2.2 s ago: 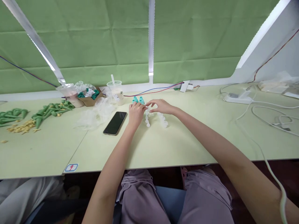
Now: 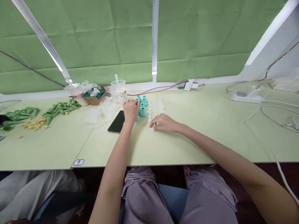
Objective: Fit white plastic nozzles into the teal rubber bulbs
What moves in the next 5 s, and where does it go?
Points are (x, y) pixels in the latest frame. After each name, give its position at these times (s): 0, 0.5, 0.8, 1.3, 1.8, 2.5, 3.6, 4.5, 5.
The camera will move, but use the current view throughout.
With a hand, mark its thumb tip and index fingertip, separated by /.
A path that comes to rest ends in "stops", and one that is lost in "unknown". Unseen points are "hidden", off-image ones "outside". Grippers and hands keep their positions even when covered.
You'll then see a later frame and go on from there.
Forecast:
left hand: (139, 101)/(139, 106) (128, 101)/(131, 105) (130, 100)/(133, 104) (152, 108)/(152, 109) (156, 111)/(156, 112) (154, 113)/(154, 113) stops
right hand: (153, 129)/(151, 129) (139, 114)/(136, 109) (133, 112)/(133, 111) (157, 105)/(155, 105) (159, 107)/(158, 109) (160, 107)/(159, 108) (161, 105)/(159, 107) (156, 112)/(155, 111) (157, 111)/(157, 112)

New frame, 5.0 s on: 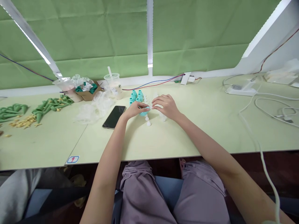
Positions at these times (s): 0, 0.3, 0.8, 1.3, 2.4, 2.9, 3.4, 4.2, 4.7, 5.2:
teal rubber bulb: (144, 112) (144, 112) (139, 108) (133, 103) (147, 107) (146, 105) (138, 108) (135, 111) stops
white plastic nozzle: (150, 107) (150, 107) (143, 103) (137, 95) (154, 104) (156, 100) (160, 97) hidden hidden hidden
white plastic nozzle: hidden hidden hidden hidden hidden hidden (165, 118) (165, 125) (164, 117) (154, 119)
left hand: (150, 110)/(150, 109) (151, 110)/(150, 110) (144, 104)/(144, 103) (138, 98)/(137, 96) (152, 107)/(153, 102) (151, 104)/(148, 108) (143, 104)/(140, 103) (137, 111)/(135, 108) (134, 105)/(133, 102) (127, 101)/(128, 102)
right hand: (152, 106)/(152, 107) (151, 106)/(152, 107) (158, 93)/(159, 95) (152, 110)/(151, 111) (153, 106)/(152, 103) (157, 97)/(156, 96) (160, 99)/(157, 95) (166, 124)/(163, 121) (163, 126)/(159, 120) (155, 122)/(152, 121)

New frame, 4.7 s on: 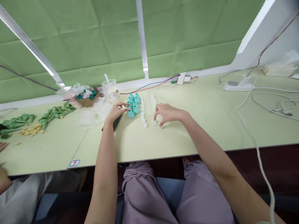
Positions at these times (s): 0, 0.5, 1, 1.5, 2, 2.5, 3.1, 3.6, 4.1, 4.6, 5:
white plastic nozzle: (159, 118) (151, 120) (155, 113) (157, 122) (159, 123) (161, 125) (161, 125) (161, 125) (161, 125) (158, 125) (151, 126)
left hand: (130, 109)/(130, 106) (124, 104)/(125, 105) (121, 104)/(122, 104) (117, 107)/(119, 105) (119, 107)/(122, 105) (120, 107)/(123, 106) stops
right hand: (159, 126)/(155, 121) (152, 124)/(149, 123) (154, 111)/(152, 112) (156, 122)/(156, 119) (160, 125)/(158, 122) (161, 127)/(158, 124) (164, 96)/(161, 95) (163, 99)/(161, 99) (165, 122)/(158, 115) (159, 122)/(156, 120) (155, 129)/(148, 125)

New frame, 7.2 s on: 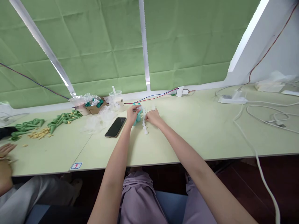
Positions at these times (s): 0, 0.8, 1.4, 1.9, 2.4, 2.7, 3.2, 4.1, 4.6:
white plastic nozzle: (146, 133) (146, 133) (146, 133) (146, 133) (146, 133) (146, 131) (149, 125) (149, 111) (150, 110)
left hand: (140, 109)/(141, 106) (143, 110)/(145, 106) (148, 120)/(151, 118) (158, 127)/(157, 125) (160, 131)/(162, 123) (148, 133)/(150, 128) (150, 123)/(150, 122) (152, 112)/(149, 110) (152, 112)/(150, 109)
right hand: (147, 119)/(146, 120) (148, 113)/(148, 113) (156, 108)/(155, 109) (157, 110)/(156, 110) (158, 110)/(156, 111) (158, 109)/(157, 110) (157, 109)/(156, 109) (150, 110)/(151, 110) (151, 111)/(151, 110)

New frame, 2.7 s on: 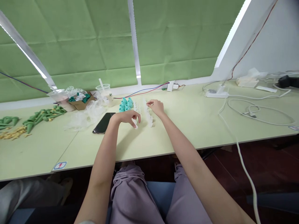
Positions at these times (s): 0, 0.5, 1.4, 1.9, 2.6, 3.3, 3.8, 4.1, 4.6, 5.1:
white plastic nozzle: (136, 126) (139, 121) (139, 106) (140, 105) (143, 105) (142, 104) (140, 101) stops
left hand: (138, 128)/(140, 124) (140, 118)/(140, 117) (141, 107)/(139, 105) (142, 107)/(140, 104) (144, 106)/(142, 104) (143, 106)/(141, 104) (139, 101)/(139, 100) stops
right hand: (148, 104)/(147, 105) (147, 104)/(146, 104) (140, 105)/(141, 105) (141, 106)/(141, 105) (143, 107)/(144, 104) (142, 106)/(144, 104) (140, 101)/(140, 100) stops

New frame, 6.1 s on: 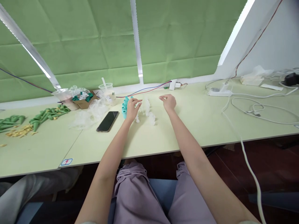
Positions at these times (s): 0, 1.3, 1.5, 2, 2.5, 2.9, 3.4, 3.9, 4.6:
white plastic nozzle: (153, 123) (153, 123) (153, 123) (150, 126) (142, 118) (141, 104) (134, 102) (135, 103) (140, 104)
left hand: (141, 103)/(142, 100) (136, 105)/(139, 104) (136, 105)/(139, 104) (136, 105)/(138, 104) (138, 105)/(140, 104) (141, 106)/(142, 102) (134, 103)/(135, 101) (135, 104)/(136, 102) (142, 106)/(141, 103)
right hand: (160, 98)/(159, 98) (149, 109)/(149, 110) (148, 111)/(147, 109) (152, 126)/(148, 122) (144, 119)/(142, 117) (143, 105)/(143, 103) (141, 109)/(140, 109) (145, 112)/(142, 111) (142, 103)/(142, 104)

